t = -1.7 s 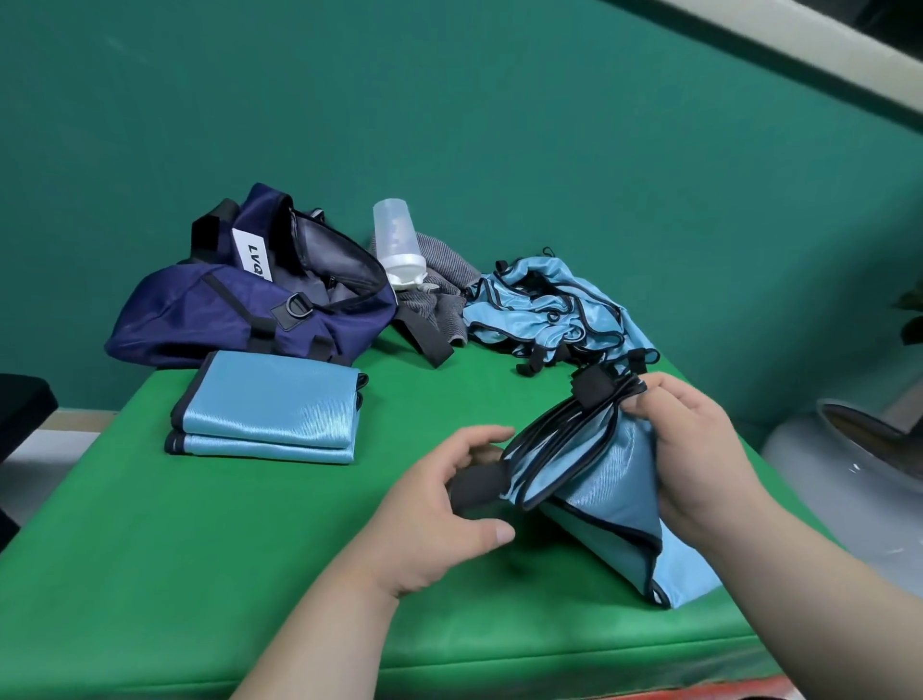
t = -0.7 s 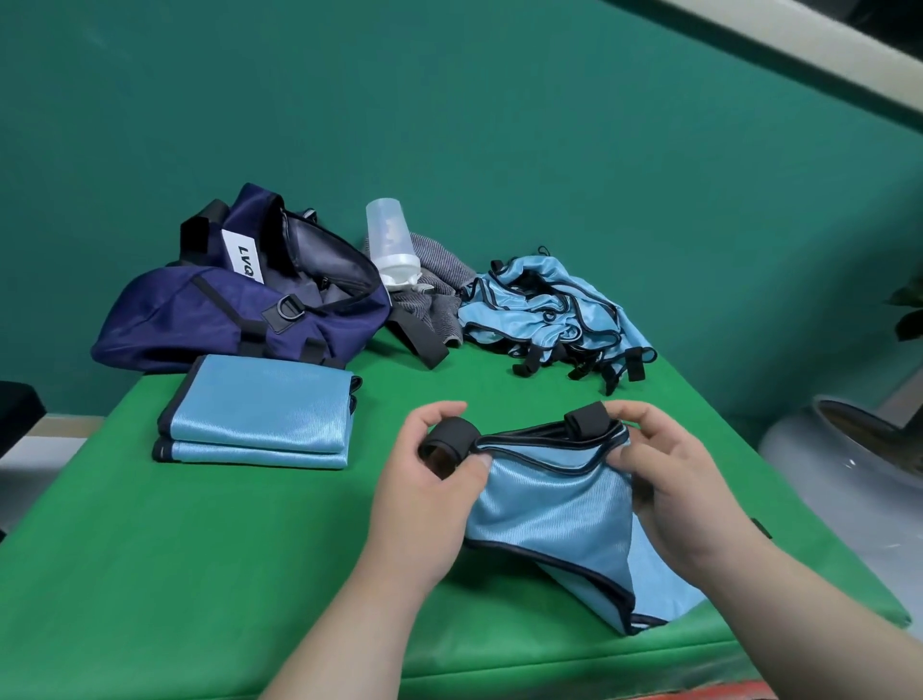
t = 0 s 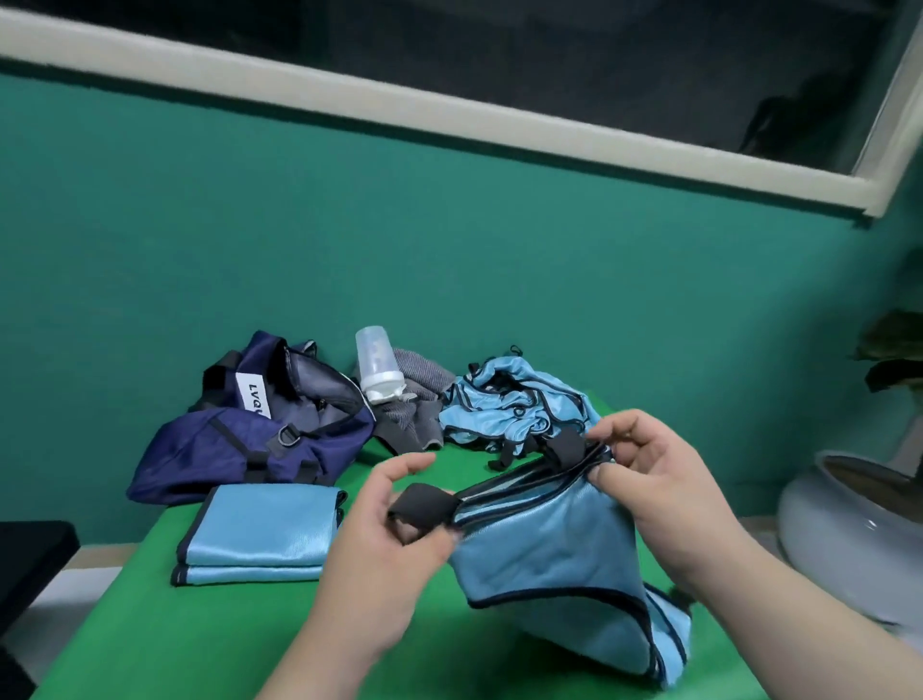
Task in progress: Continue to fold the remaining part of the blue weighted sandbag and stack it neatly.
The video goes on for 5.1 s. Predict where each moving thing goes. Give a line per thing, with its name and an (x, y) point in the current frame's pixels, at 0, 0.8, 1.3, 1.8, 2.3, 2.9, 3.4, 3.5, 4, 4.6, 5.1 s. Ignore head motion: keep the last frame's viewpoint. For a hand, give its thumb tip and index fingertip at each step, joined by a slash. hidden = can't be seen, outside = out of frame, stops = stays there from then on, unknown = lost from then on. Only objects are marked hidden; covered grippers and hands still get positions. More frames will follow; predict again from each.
light blue fabric sandbag vest with black trim: (565, 563) (637, 624) (503, 539) (492, 527) (523, 598) (528, 607) (515, 607) (514, 607) (512, 608) (509, 611) (510, 615)
left hand: (458, 535)/(447, 469) (470, 460)/(454, 373) (448, 477)/(447, 447) (441, 453)/(433, 431) (515, 595)/(507, 581) (548, 667)/(512, 607) (453, 638)/(457, 578) (456, 642)/(456, 591) outside outside outside
right hand: (586, 474)/(587, 443) (658, 444)/(659, 394) (523, 467)/(525, 450) (503, 449)/(505, 441) (554, 531)/(555, 518) (589, 652)/(588, 630) (589, 694)/(585, 688) outside outside outside outside

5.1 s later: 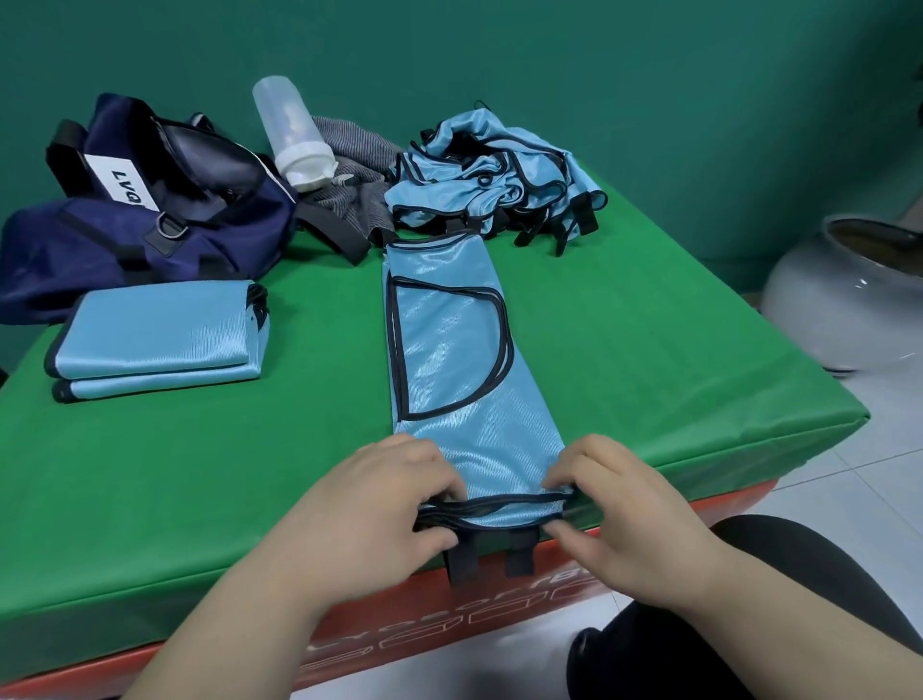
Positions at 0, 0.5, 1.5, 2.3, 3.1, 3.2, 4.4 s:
light blue fabric sandbag vest with black trim: (464, 387) (465, 382) (462, 383) (456, 363) stops
left hand: (466, 536)/(468, 502) (467, 546)/(467, 508) (427, 495)/(449, 481) (427, 416)/(436, 383) (428, 419)/(437, 410) (414, 408)/(429, 401) (428, 423)/(425, 403)
right hand: (550, 518)/(544, 492) (568, 510)/(547, 510) (582, 502)/(540, 485) (550, 441)/(530, 402) (534, 422)/(538, 405) (534, 424)/(533, 402) (541, 424)/(552, 412)

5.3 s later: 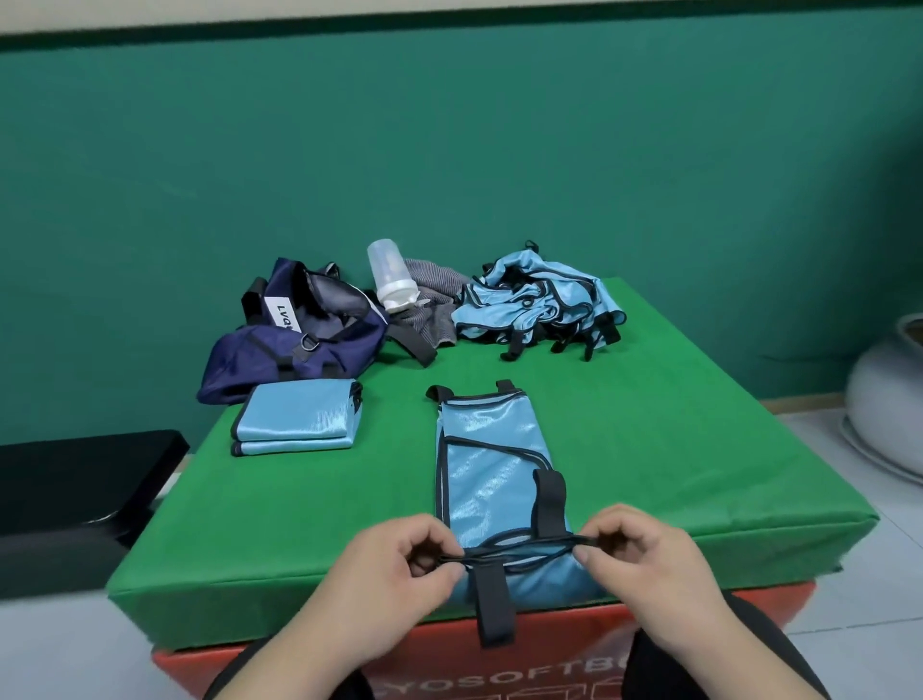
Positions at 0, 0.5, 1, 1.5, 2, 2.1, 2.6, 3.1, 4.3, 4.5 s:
light blue fabric sandbag vest with black trim: (500, 498) (497, 456) (495, 448) (493, 459) (494, 464) (492, 472) (497, 483) (489, 474) (480, 453) (481, 453)
left hand: (458, 574)/(466, 556) (450, 394)/(449, 393) (462, 410)/(468, 406) (469, 439)/(480, 387) (469, 444)/(474, 391) (468, 456)/(473, 400) (462, 443)/(454, 407) (487, 546)/(487, 502) (459, 503)/(466, 488) (452, 485)/(454, 480)
right hand: (572, 558)/(577, 550) (522, 391)/(524, 391) (506, 382)/(510, 370) (489, 425)/(486, 392) (487, 429)/(490, 386) (486, 440)/(489, 394) (508, 432)/(508, 386) (531, 493)/(511, 463) (523, 481)/(522, 477) (525, 477)/(524, 469)

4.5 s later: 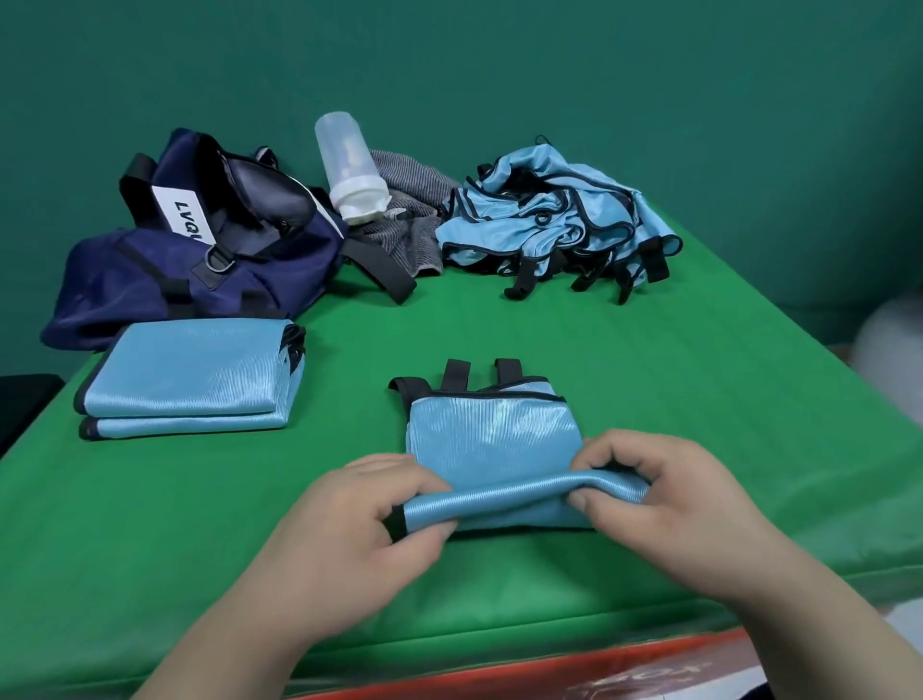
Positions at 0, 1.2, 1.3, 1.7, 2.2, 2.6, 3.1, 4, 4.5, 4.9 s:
light blue fabric sandbag vest with black trim: (500, 462) (506, 454) (497, 459) (488, 462) (489, 493) (479, 502) (476, 531) (474, 532) (472, 519) (462, 495)
left hand: (452, 524)/(454, 510) (478, 461)/(484, 435) (489, 484)/(492, 447) (469, 468)/(456, 395) (462, 506)/(439, 413) (416, 463)/(422, 429) (414, 490)/(415, 462) (407, 497)/(404, 477) (403, 498)/(410, 467) (393, 458)/(408, 442)
right hand: (571, 499)/(574, 491) (541, 419)/(544, 403) (511, 452)/(499, 420) (497, 456)/(508, 380) (516, 458)/(510, 397) (519, 451)/(509, 412) (519, 487)/(501, 459) (516, 488)/(501, 453) (521, 475)/(511, 459) (522, 455)/(517, 425)

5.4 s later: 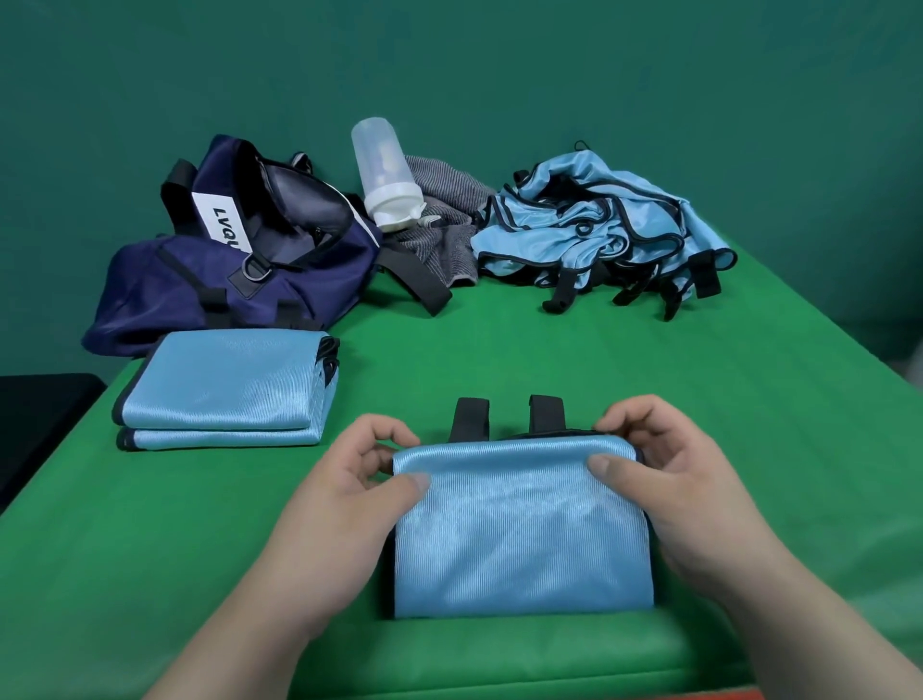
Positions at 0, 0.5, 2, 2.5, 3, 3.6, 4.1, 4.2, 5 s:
light blue fabric sandbag vest with black trim: (521, 524) (478, 528) (268, 378) (271, 367) stops
left hand: (425, 481)/(424, 449) (365, 485)/(364, 450) (211, 363)/(228, 316) (144, 361)/(174, 306) (412, 399)/(400, 323) (547, 346)/(529, 301) (536, 347)/(531, 306) (542, 344)/(537, 305) (552, 354)/(554, 322)
right hand: (584, 464)/(605, 444) (553, 469)/(572, 452) (267, 368)/(284, 314) (319, 356)/(345, 301) (469, 360)/(473, 325) (608, 330)/(601, 304) (608, 261)/(604, 236) (625, 261)/(623, 231) (718, 280)/(715, 267)

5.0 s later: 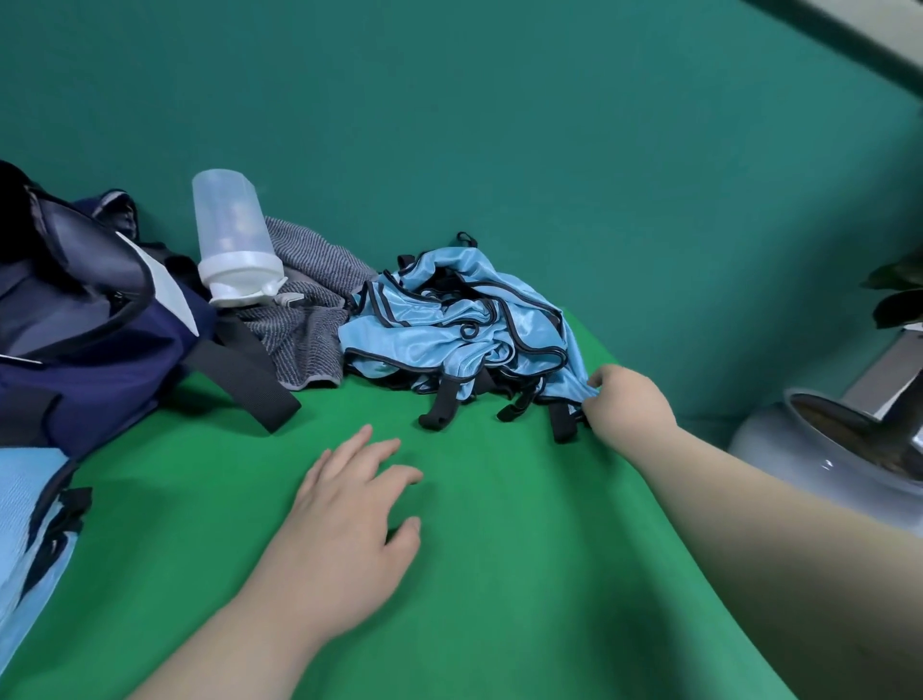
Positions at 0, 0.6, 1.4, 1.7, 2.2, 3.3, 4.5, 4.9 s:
light blue fabric sandbag vest with black straps: (573, 368) (583, 420) (571, 454) (604, 420) (732, 453) outside outside outside
left hand: (424, 502)/(429, 453) (432, 528)/(441, 487) (442, 543)/(447, 514) (434, 553)/(442, 528) (410, 578)/(417, 564) outside outside outside
right hand: (600, 399)/(596, 383) (578, 505)/(589, 518) (589, 397)/(604, 404) (664, 372)/(678, 387) (771, 355)/(770, 365) outside outside outside/(439, 680)

